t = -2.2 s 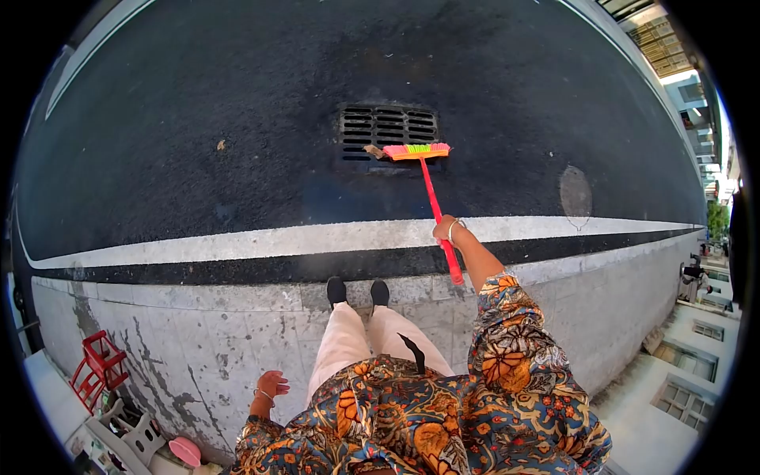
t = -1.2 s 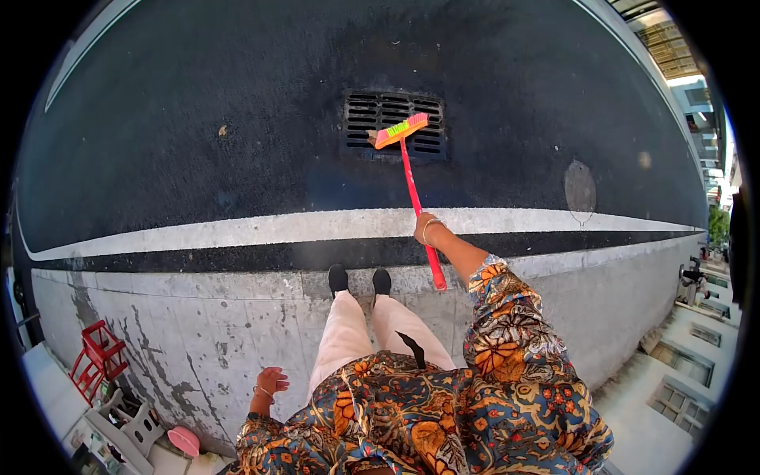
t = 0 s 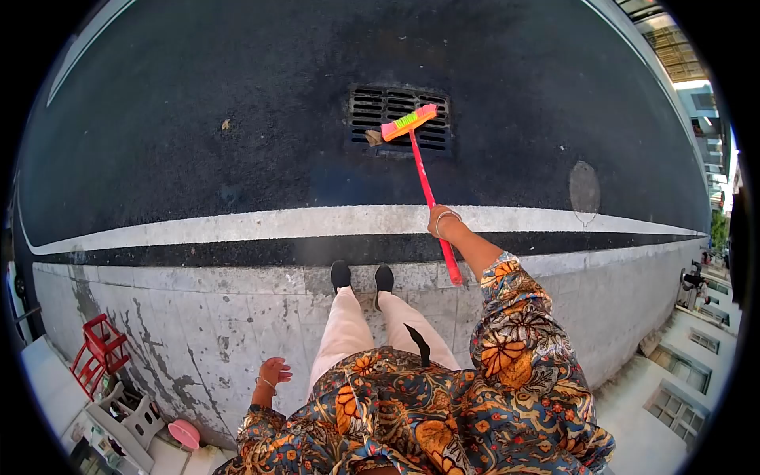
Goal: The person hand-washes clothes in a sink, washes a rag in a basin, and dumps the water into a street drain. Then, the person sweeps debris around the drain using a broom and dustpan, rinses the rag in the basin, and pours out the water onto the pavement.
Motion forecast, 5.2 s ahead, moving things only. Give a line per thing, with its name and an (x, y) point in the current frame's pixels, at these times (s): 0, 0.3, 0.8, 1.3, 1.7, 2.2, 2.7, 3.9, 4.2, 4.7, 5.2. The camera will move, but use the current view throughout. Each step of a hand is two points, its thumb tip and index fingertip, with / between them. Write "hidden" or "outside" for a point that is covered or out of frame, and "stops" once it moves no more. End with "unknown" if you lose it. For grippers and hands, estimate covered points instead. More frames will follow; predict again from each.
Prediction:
red-handled broom with pink and orange head: (423, 176) (433, 174) (423, 190) (406, 194) (415, 201) (398, 258) (368, 289) (394, 416) (417, 423) (434, 441) (448, 446)
dry brown leaf: (373, 138) (359, 144) (346, 145) (335, 159) (309, 219) (322, 247) stops
left hand: (281, 362)/(283, 360) (281, 359)/(284, 357) (285, 358)/(288, 356) (286, 360)/(289, 358) (294, 365)/(296, 363) (318, 390)/(321, 387) (349, 416)/(351, 413) (451, 440)/(453, 437) (478, 439)/(479, 437) outside outside
right hand: (436, 225)/(438, 220) (465, 218)/(468, 216) (458, 243)/(459, 239) (450, 243)/(448, 235) (465, 253)/(466, 245) (473, 287)/(472, 284) (455, 312)/(454, 307) (416, 412)/(417, 411) (426, 420)/(428, 420) (458, 431)/(461, 432) (474, 445)/(477, 447)

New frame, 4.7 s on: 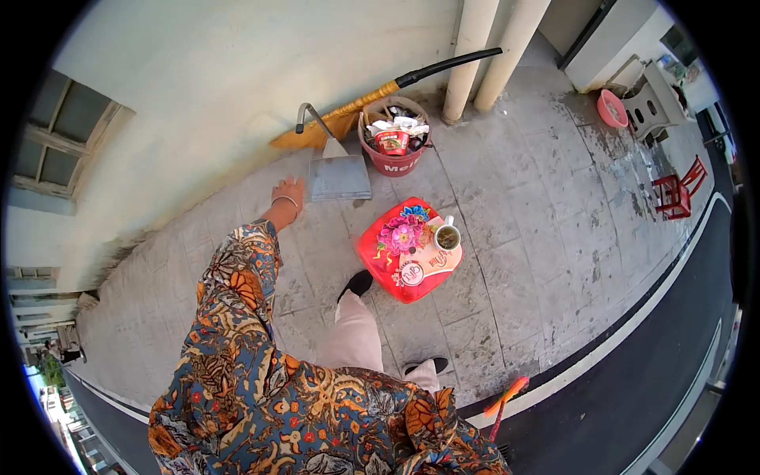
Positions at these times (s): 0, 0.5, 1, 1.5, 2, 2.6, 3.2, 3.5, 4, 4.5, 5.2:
red-handled broom with pink and orange head: (500, 411) (456, 378) (461, 389) (458, 421) outside outside (544, 461) outside outside outside (542, 470)
long-handled metal dustpan: (337, 170) (336, 165) (336, 178) (302, 238) (321, 323) (402, 339) (484, 354) (522, 357) (574, 360) (589, 396) (550, 414)
dry brown leaf: (522, 385) (522, 385) (522, 385) (522, 385) (522, 385) (522, 385) (549, 424) (565, 451) (567, 460) (568, 467) (563, 465)
left hand: (297, 198)/(300, 181) (298, 113)/(305, 110) (267, 163)/(268, 159) (253, 209)/(243, 212) (297, 322)/(288, 322) (374, 361)/(379, 348) (489, 396)/(482, 394) (539, 396)/(534, 398) (619, 386)/(618, 386) (615, 421)/(618, 417) (577, 444)/(578, 442)
right hand: (465, 420)/(465, 425) (437, 416)/(435, 421) (439, 421)/(438, 427) (424, 438)/(424, 441) outside outside (531, 470)/(529, 470) outside outside outside (544, 469)/(541, 468)

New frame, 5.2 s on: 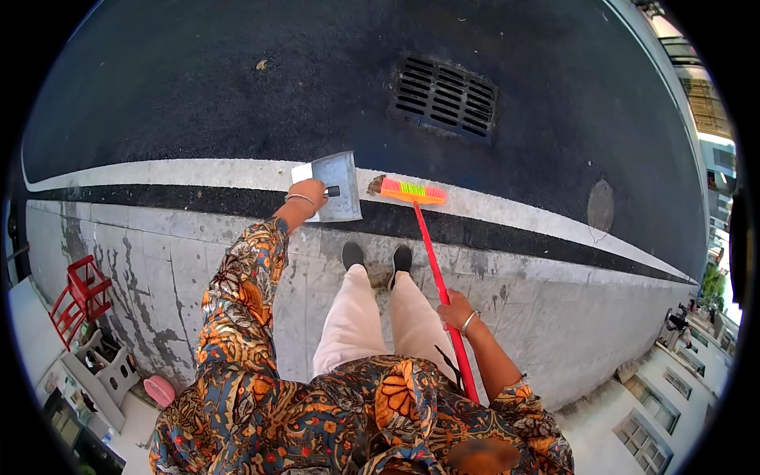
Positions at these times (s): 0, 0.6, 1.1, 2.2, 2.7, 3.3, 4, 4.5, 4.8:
red-handled broom with pink and orange head: (435, 267) (441, 266) (432, 262) (420, 270) (494, 350) (508, 421) (518, 458) outside outside
long-handled metal dustpan: (331, 188) (326, 191) (329, 189) (325, 197) (380, 213) (502, 307) (565, 391) outside outside
dry brown leaf: (375, 185) (360, 186) (365, 184) (342, 200) (360, 204) (449, 254) (548, 364) (515, 469) outside
left hand: (324, 199)/(317, 195) (291, 211)/(286, 194) (293, 194)/(289, 191) (312, 182)/(305, 180) (340, 185)/(325, 185) (548, 272)/(543, 265) (584, 387)/(589, 379) outside outside
right hand: (438, 307)/(440, 300) (457, 318)/(454, 305) (441, 306)/(444, 297) (442, 323)/(441, 306) (481, 379)/(480, 378) (484, 439)/(481, 437) (501, 467)/(497, 468) outside outside

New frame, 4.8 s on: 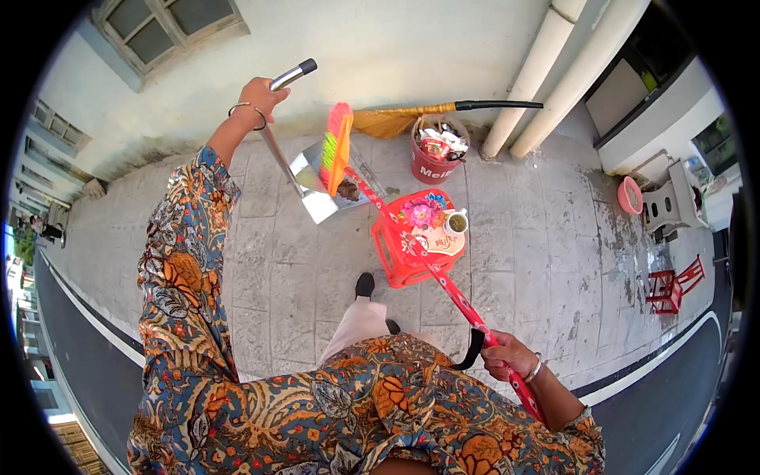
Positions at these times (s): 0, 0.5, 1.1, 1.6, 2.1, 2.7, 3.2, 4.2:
red-handled broom with pink and orange head: (416, 247) (472, 193) (457, 212) (478, 191) (475, 207) (493, 202) (433, 184) (369, 97)
long-handled metal dustpan: (323, 184) (386, 116) (393, 124) (406, 119) (402, 119) (380, 130) (326, 156) (321, 148)
dry brown leaf: (348, 190) (411, 112) (421, 126) (437, 112) hidden hidden hidden hidden
left hand: (289, 89)/(277, 99) (373, 15)/(362, 20) (413, 18)/(405, 21) (414, 15)/(405, 16) (406, 19)/(397, 20) (332, 36)/(326, 42) (297, 122)/(291, 126) (279, 147)/(274, 149)
right hand: (487, 352)/(483, 345) (500, 275)/(506, 277) (484, 281)/(488, 283) (518, 249)/(523, 251) (519, 262)/(524, 264) (528, 258)/(534, 258) (464, 178)/(466, 169) (349, 83)/(349, 83)

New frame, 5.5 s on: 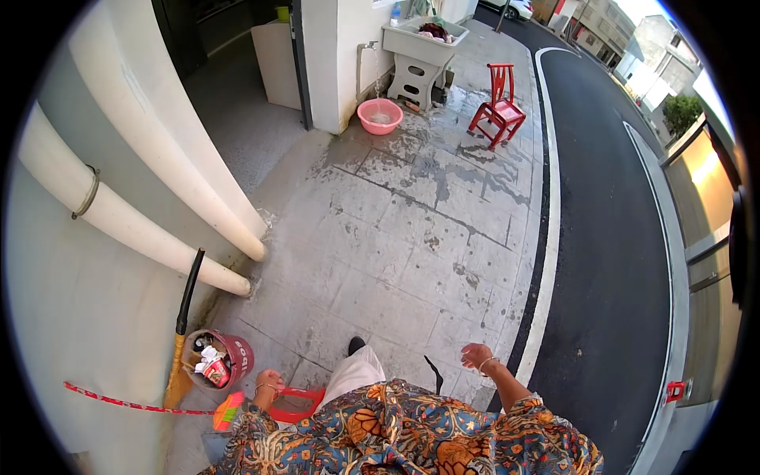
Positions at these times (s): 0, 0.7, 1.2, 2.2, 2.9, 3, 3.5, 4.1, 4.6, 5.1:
left hand: (276, 374)/(279, 376) (359, 143)/(358, 142) (384, 56)/(381, 47) (386, 83)/(382, 89) (374, 105)/(378, 111) stops
right hand: (465, 354)/(461, 353) (476, 212)/(476, 213) (464, 141)/(462, 142) (395, 109)/(396, 105) (381, 94)/(382, 97) (382, 100)/(383, 103) (378, 101)/(377, 101) (389, 107)/(390, 110) (376, 92)/(377, 96) (379, 99)/(380, 102)

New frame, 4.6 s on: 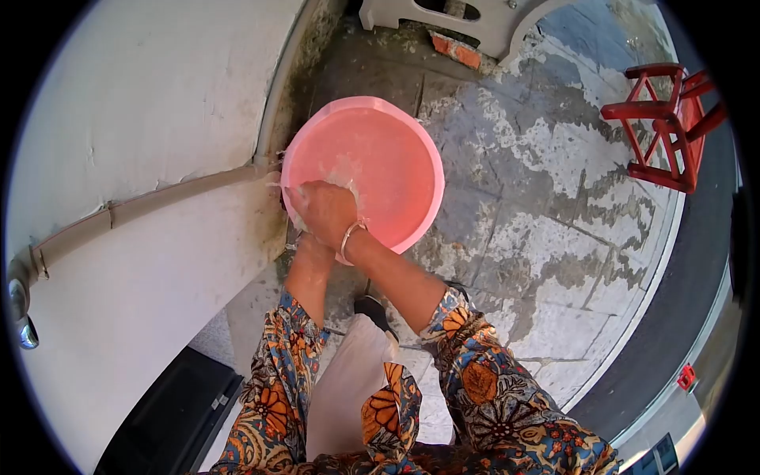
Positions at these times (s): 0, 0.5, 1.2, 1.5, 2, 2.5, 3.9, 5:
pink plastic basin: (362, 178) (362, 178) (362, 178) (362, 178) (362, 178) (362, 178) (480, 352) outside
pale green rag: (318, 204) (335, 194) (356, 211) (349, 214) (352, 193) (351, 239) (352, 348) (593, 472)
left hand: (312, 183)/(331, 177) (315, 186)/(344, 185) (327, 203)/(354, 195) (323, 200)/(344, 191) (345, 176)/(340, 164) (343, 207)/(345, 192) (369, 377)/(378, 365) outside
right hand: (296, 196)/(313, 198) (331, 187)/(339, 181) (394, 181)/(377, 182) (344, 172)/(332, 181) (351, 173)/(347, 171) (340, 207)/(333, 214) (564, 367)/(564, 368) outside

